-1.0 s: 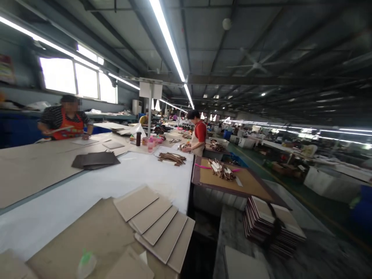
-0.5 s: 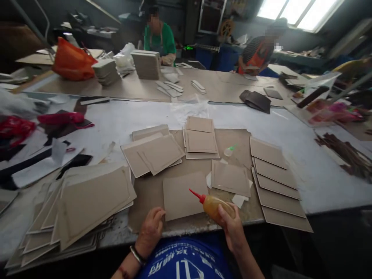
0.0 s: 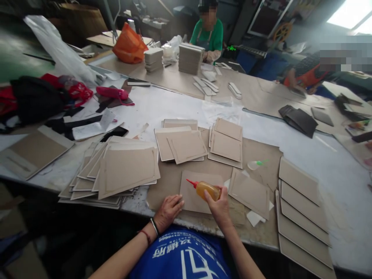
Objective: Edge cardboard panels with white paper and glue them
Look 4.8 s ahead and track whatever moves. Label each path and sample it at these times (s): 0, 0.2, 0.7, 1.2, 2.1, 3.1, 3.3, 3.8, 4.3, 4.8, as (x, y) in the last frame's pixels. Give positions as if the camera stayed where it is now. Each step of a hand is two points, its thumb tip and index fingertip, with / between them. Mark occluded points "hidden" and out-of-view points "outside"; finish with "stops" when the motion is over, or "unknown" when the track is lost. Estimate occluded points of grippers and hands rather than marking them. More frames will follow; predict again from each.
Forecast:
glue bottle with red nozzle: (207, 191) (203, 185) (204, 189) (204, 190) (203, 207) (218, 219) (227, 223) (248, 231) (250, 204) (247, 197)
brown cardboard panel: (196, 194) (195, 195) (194, 192) (194, 192) (196, 191) (200, 191) (202, 191) (209, 192) (213, 190) (214, 190)
right hand: (206, 192)/(215, 187) (203, 185)/(211, 182) (203, 189)/(211, 185) (203, 191)/(211, 186) (203, 207)/(209, 200) (218, 220)/(225, 214) (227, 223)/(235, 218) (247, 230)/(256, 227) (248, 205)/(257, 203) (245, 197)/(252, 194)

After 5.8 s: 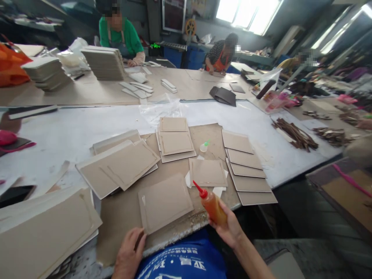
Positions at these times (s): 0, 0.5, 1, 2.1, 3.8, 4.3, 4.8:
glue bottle with red nozzle: (213, 208) (186, 209) (183, 208) (205, 204) (234, 157) (226, 147) (225, 147)
brown cardboard panel: (165, 202) (170, 195) (170, 195) (170, 195) (170, 195) (175, 193) (174, 195)
right hand: (219, 200)/(214, 200) (197, 199)/(181, 211) (195, 201)/(188, 203) (201, 213)/(204, 197) (229, 158)/(236, 155) (223, 152)/(230, 147) (199, 199)/(192, 195)

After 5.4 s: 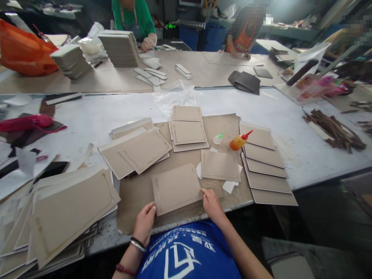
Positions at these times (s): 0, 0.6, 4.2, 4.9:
brown cardboard panel: (177, 188) (174, 191) (176, 185) (116, 197)
stack of white-faced panels: hidden hidden outside (177, 202)
left hand: (156, 206)/(156, 204) (151, 207)/(151, 205) (154, 215)/(154, 217) (82, 238)/(87, 229)

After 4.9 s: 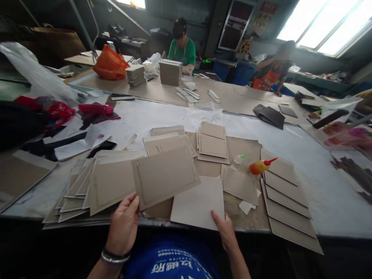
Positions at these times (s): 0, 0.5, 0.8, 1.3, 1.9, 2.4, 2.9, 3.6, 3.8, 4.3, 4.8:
brown cardboard panel: (166, 175) (175, 180) (187, 175) (206, 167) (200, 176) (200, 203) stops
stack of white-faced panels: (198, 203) (199, 181) stops
left hand: (142, 196)/(140, 193) (155, 191)/(157, 191) (170, 187)/(170, 185) (186, 195)/(185, 193) (178, 195)/(176, 195) (179, 208)/(178, 211) (178, 208)/(175, 211) stops
right hand: (215, 212)/(217, 211) (179, 206)/(175, 202) (188, 198)/(186, 201) (226, 183)/(230, 188) (232, 192)/(232, 194) (224, 222)/(227, 232) (220, 222)/(223, 232) stops

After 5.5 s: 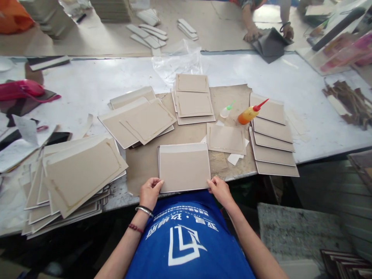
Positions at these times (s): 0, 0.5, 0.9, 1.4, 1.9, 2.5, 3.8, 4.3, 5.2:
brown cardboard panel: (185, 170) (184, 170) (183, 171) (184, 171) (184, 171) (183, 170) (180, 171) (175, 172) (168, 167)
left hand: (164, 181)/(161, 183) (164, 181)/(161, 182) (163, 181)/(162, 183) (163, 181)/(162, 183) (164, 180)/(161, 183) (161, 181)/(161, 173) (156, 183)/(160, 174) (155, 180)/(156, 175) (154, 180)/(156, 177)
right hand: (209, 181)/(211, 187) (209, 180)/(210, 187) (208, 180)/(211, 187) (209, 180)/(211, 186) (209, 180)/(211, 187) (208, 180)/(211, 186) (213, 168)/(208, 164) (206, 167)/(209, 160) (196, 164)/(195, 162)

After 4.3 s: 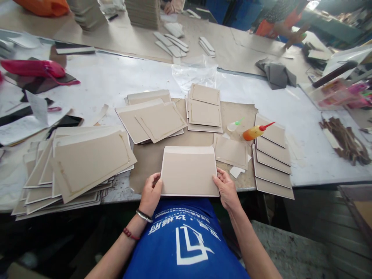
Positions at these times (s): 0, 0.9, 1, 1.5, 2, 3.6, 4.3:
brown cardboard panel: (189, 174) (185, 168) (184, 168) (106, 164) outside hidden (71, 163)
brown cardboard panel: (93, 164) (93, 164) (93, 164) (93, 164) (93, 164) (188, 164) (181, 155)
left hand: (162, 179)/(162, 174) (163, 179)/(163, 176) (164, 179)/(163, 176) (86, 189)/(88, 183) outside unknown
right hand: (213, 175)/(215, 168) (204, 170)/(202, 168) (204, 170)/(202, 168) (169, 157)/(165, 161) (145, 155)/(146, 159) (217, 181)/(219, 184) (209, 172)/(207, 174)

